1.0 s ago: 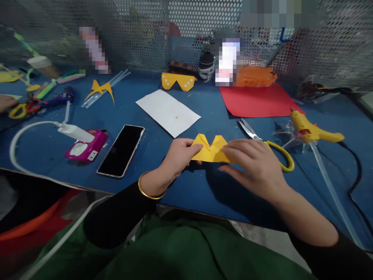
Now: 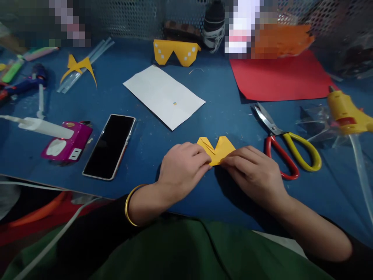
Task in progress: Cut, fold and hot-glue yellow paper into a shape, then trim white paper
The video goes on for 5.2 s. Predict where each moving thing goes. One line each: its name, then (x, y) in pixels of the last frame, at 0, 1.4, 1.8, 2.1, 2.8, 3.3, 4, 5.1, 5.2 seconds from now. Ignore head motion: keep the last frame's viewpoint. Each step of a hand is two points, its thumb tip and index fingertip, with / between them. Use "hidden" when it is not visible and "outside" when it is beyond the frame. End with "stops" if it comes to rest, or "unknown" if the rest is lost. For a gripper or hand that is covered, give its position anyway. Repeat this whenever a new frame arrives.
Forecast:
left hand: (210, 163)/(208, 163) (210, 158)/(208, 163) (209, 157)/(206, 163) (209, 157)/(207, 162) (207, 159)/(207, 161) (213, 160)/(214, 162) (227, 185)/(227, 164) (226, 186)/(231, 165) (227, 186)/(233, 164)
right hand: (225, 162)/(220, 165) (220, 160)/(226, 166) (219, 160)/(224, 165) (223, 160)/(225, 163) (228, 161)/(230, 166) (228, 159)/(233, 164) (237, 159)/(237, 165) (244, 162)/(243, 165) (243, 162)/(242, 163)

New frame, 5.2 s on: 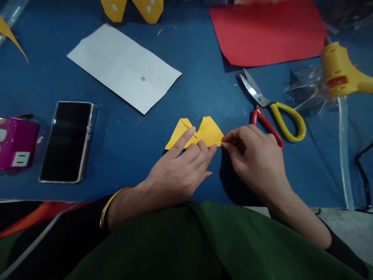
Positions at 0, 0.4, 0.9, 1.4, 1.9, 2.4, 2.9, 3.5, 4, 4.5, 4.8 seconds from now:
left hand: (210, 171)/(216, 146) (212, 172)/(216, 150) (208, 169)/(216, 145) (208, 171)/(216, 149) (191, 153)/(191, 146) (185, 141)/(183, 148) (181, 143)/(181, 148) (180, 142)/(178, 147) (177, 143)/(173, 149) (173, 144)/(170, 148) (171, 143)/(168, 149)
right hand: (227, 143)/(226, 144) (230, 160)/(222, 149) (211, 166)/(219, 146) (216, 165)/(235, 138) (196, 179)/(201, 149) (187, 186)/(199, 149) (184, 183)/(194, 148) (184, 181)/(189, 149) (185, 181)/(187, 150) (185, 179)/(186, 149) (184, 180)/(184, 150)

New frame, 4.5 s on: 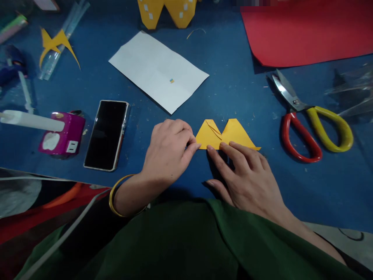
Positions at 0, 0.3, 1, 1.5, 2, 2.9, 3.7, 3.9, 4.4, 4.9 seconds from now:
folded yellow paper with two peaks: (221, 138) (221, 138) (221, 139) (221, 140) (225, 131) (223, 123) stops
left hand: (197, 142)/(193, 146) (196, 142)/(191, 147) (190, 142)/(187, 146) (203, 174)/(208, 152) (208, 138)/(203, 147) (223, 158)/(220, 132) (222, 156)/(214, 133) (212, 153)/(203, 132) (222, 163)/(220, 136) (221, 167)/(221, 138)
right hand: (208, 177)/(210, 149) (206, 178)/(207, 149) (201, 180)/(203, 148) (205, 178)/(208, 151) (243, 143)/(235, 141) (235, 156)/(248, 129) (235, 152)/(246, 129) (239, 152)/(250, 129) (238, 153)/(251, 130) (222, 156)/(222, 132)

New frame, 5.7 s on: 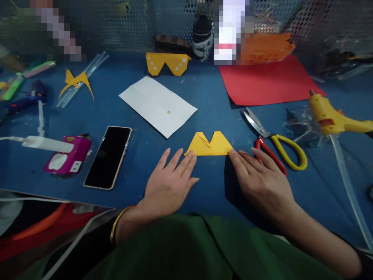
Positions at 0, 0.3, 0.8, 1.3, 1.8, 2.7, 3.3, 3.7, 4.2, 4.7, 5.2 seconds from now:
left hand: (197, 178)/(197, 158) (187, 166)/(190, 155) (199, 158)/(200, 160) (204, 153)/(202, 156) (207, 153)/(203, 156) (206, 146)/(200, 150) (211, 148)/(205, 151) stops
right hand: (243, 166)/(231, 153) (240, 163)/(229, 153) (229, 155)/(225, 158) (221, 153)/(217, 156) (219, 150)/(218, 155) (218, 146)/(223, 151) (222, 148)/(222, 152) (229, 148)/(228, 152) (231, 148)/(229, 151) (238, 147)/(233, 142) (235, 147)/(229, 150)

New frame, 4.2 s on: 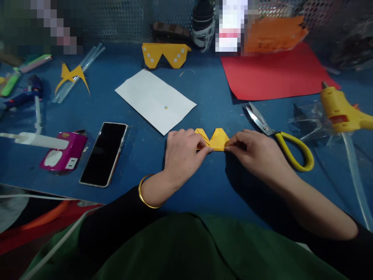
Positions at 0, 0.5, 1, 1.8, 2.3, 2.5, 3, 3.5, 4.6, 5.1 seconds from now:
left hand: (213, 146)/(203, 150) (211, 147)/(202, 151) (210, 145)/(201, 150) (206, 145)/(203, 150) (206, 145)/(203, 151) (202, 145)/(200, 151) (201, 145)/(200, 152) (200, 145)/(197, 151) (195, 149)/(194, 159) (192, 151)/(190, 158)
right hand: (230, 146)/(228, 149) (238, 146)/(233, 140) (234, 146)/(228, 148) (233, 162)/(226, 149) (233, 159)/(228, 148) (234, 160)/(230, 149) (229, 159)/(229, 150) (230, 160)/(228, 149) (217, 172)/(207, 153) (212, 171)/(204, 154)

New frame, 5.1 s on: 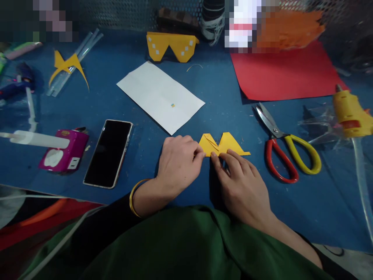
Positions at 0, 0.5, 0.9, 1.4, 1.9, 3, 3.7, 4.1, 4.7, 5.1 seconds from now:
left hand: (201, 151)/(199, 159) (201, 150)/(198, 157) (196, 149)/(194, 156) (196, 150)/(192, 154) (191, 152)/(189, 154) (216, 180)/(216, 155) (212, 175)/(211, 155) (194, 176)/(195, 154) (221, 190)/(219, 161) (220, 192)/(222, 161)
right hand: (222, 172)/(213, 155) (220, 175)/(210, 157) (219, 175)/(209, 157) (220, 175)/(205, 156) (218, 174)/(204, 156) (237, 170)/(234, 151) (246, 172)/(239, 150) (247, 172)/(241, 153) (250, 172)/(246, 153) (249, 172)/(248, 150)

